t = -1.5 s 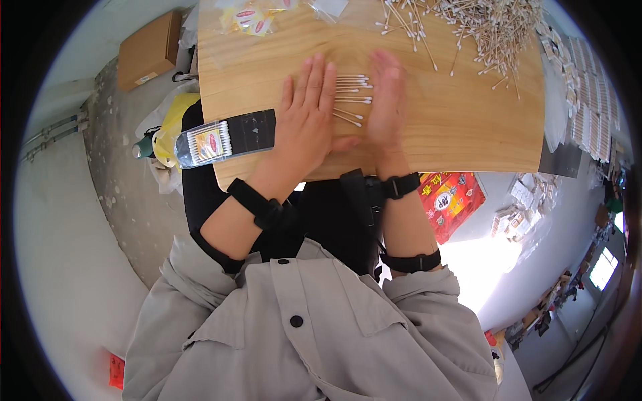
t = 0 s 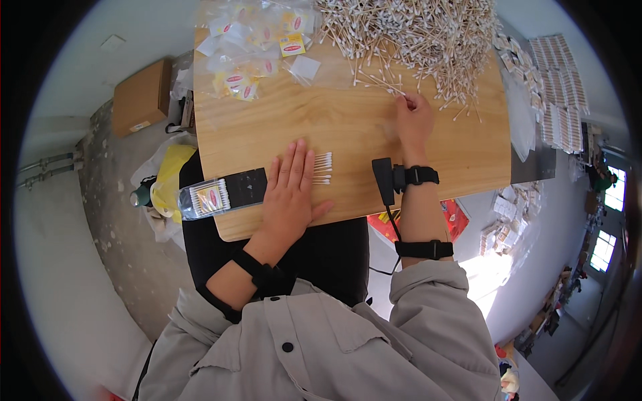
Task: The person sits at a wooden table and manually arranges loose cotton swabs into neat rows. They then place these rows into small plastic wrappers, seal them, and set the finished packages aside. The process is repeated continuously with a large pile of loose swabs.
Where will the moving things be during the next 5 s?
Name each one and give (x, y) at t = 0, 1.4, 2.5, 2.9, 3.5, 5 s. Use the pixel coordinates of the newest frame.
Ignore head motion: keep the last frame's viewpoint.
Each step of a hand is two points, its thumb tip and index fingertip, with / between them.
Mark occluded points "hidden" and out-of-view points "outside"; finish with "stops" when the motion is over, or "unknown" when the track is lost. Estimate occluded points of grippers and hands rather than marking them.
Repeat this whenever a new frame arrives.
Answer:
row of cotton swabs: (317, 167) hidden (320, 166) (317, 164) (312, 162) (301, 171)
right hand: (396, 96)/(401, 96) (347, 146)/(349, 141) (338, 138)/(336, 129) (365, 139)/(366, 131) (361, 132)/(348, 115) (326, 195)/(325, 189)

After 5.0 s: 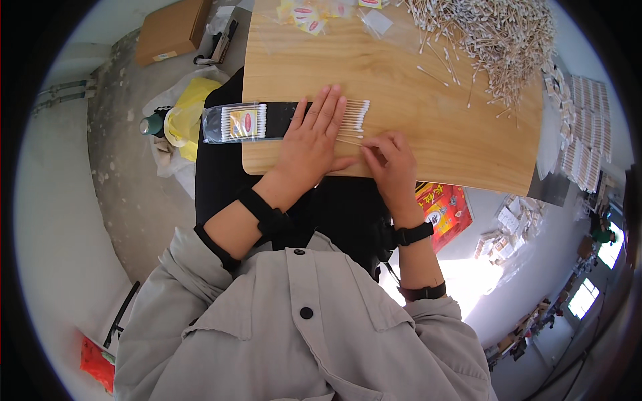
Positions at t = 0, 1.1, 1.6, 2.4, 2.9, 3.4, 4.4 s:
row of cotton swabs: (347, 118) (338, 119) (343, 120) (308, 120) (313, 118) (308, 120) (297, 120)
left hand: (352, 158)/(343, 96) (344, 153)/(308, 92) (341, 147)/(329, 96) (316, 161)/(296, 100) unknown
right hand: (366, 149)/(367, 143) (382, 105)/(371, 88) (392, 106)/(376, 87) (339, 100)/(337, 86) (335, 95)/(341, 69) (336, 101)/(338, 83) (323, 89)/(328, 68)

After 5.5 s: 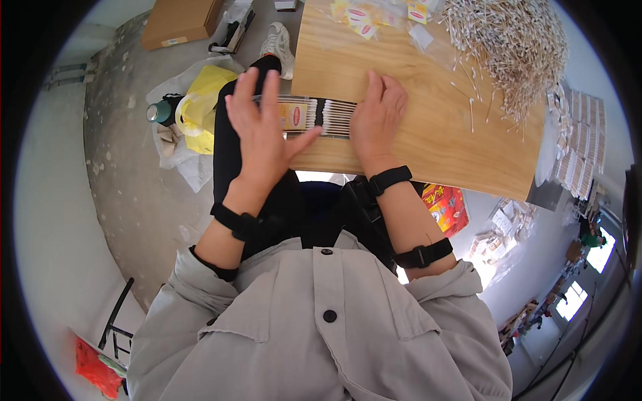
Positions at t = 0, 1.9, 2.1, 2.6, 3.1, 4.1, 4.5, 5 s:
row of cotton swabs: (340, 119) (327, 118) (325, 118) (309, 116) hidden hidden hidden hidden
left hand: (311, 123)/(273, 72) (264, 92)/(274, 106) (263, 95)/(275, 107) (268, 96)/(276, 108) (258, 97)/(269, 105) (413, 147)/(420, 106) (412, 148)/(420, 109) (413, 150)/(421, 112)
right hand: (368, 95)/(372, 73) (370, 100)/(374, 85) (360, 105)/(358, 87) (332, 101)/(333, 83) (323, 100)/(334, 81) (444, 99)/(454, 89) (463, 85)/(472, 81) (445, 77)/(454, 74)

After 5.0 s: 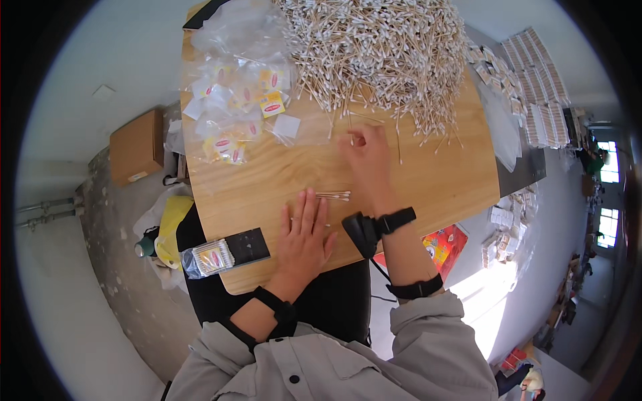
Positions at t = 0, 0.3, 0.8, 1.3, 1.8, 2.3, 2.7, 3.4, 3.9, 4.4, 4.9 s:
left hand: (333, 235)/(322, 199) (335, 235)/(324, 200) (336, 234)/(324, 208) (336, 234)/(325, 200) (333, 236)/(324, 201) (333, 235)/(326, 200) (334, 235)/(328, 200) (334, 237)/(329, 203) (335, 237)/(323, 200) (349, 232)/(332, 190) (351, 221)/(324, 172)
right hand: (334, 149)/(345, 138) (342, 118)/(356, 107) (313, 133)/(350, 100) (351, 115)/(360, 107) (357, 166)/(354, 147) (345, 176)/(342, 169) (333, 161)/(330, 155) (336, 163)/(335, 153) (342, 174)/(341, 164) (348, 170)/(347, 164) (374, 174)/(363, 161)

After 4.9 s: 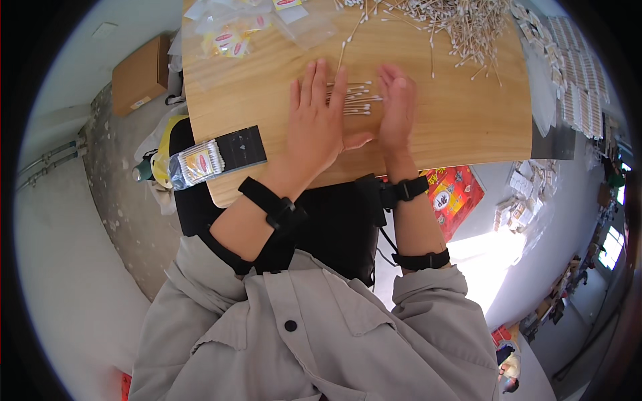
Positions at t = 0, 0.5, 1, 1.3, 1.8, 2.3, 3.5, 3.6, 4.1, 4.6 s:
row of cotton swabs: (353, 99) (341, 107) (339, 106) (336, 107) (337, 105) (325, 111) (324, 109) (323, 112) stops
single cotton swab: hidden hidden hidden hidden hidden (321, 91) (315, 86) (314, 86) (310, 84) (288, 42)
left hand: (367, 130)/(340, 68) (334, 128)/(324, 71) (342, 138)/(304, 86) (346, 159)/(305, 100) (352, 144)/(315, 85) (318, 132)/(296, 88) (342, 154)/(313, 90) (339, 151)/(304, 88) (332, 142)/(304, 86) (334, 152)/(293, 88)
right hand: (401, 80)/(389, 66) (409, 80)/(391, 63) (402, 88)/(383, 69) (398, 91)/(378, 70) (381, 74)/(362, 56) (393, 80)/(369, 60) (375, 84)/(354, 63) stops

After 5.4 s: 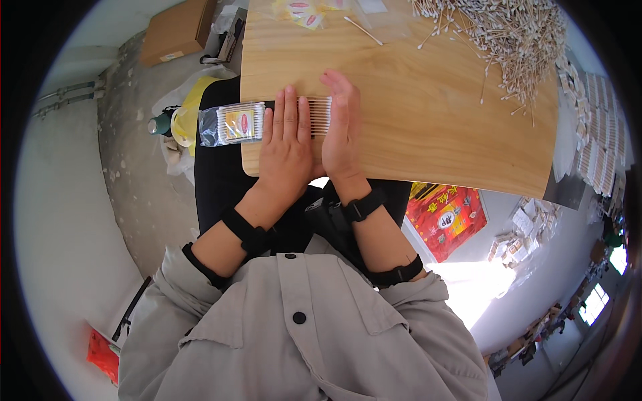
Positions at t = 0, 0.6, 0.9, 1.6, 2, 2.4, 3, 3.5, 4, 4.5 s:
clear plastic swab wrapper with yellow label: (232, 124) (232, 124) (232, 124) (232, 124) (232, 124) (243, 122) (251, 120) (254, 121) (243, 123) (249, 125)
row of cotton swabs: (314, 115) (320, 117) (317, 117) (312, 118) (304, 119) (303, 119) (297, 119) (282, 119) stops
left hand: (328, 151)/(302, 97) (341, 163)/(304, 100) unknown
right hand: (339, 96)/(331, 74) (331, 99)/(332, 92) (344, 91)/(351, 73) (329, 85)/(331, 64) (328, 84)/(330, 64) (327, 85)/(328, 63) (321, 85)/(320, 63) (303, 86)/(300, 65) stops

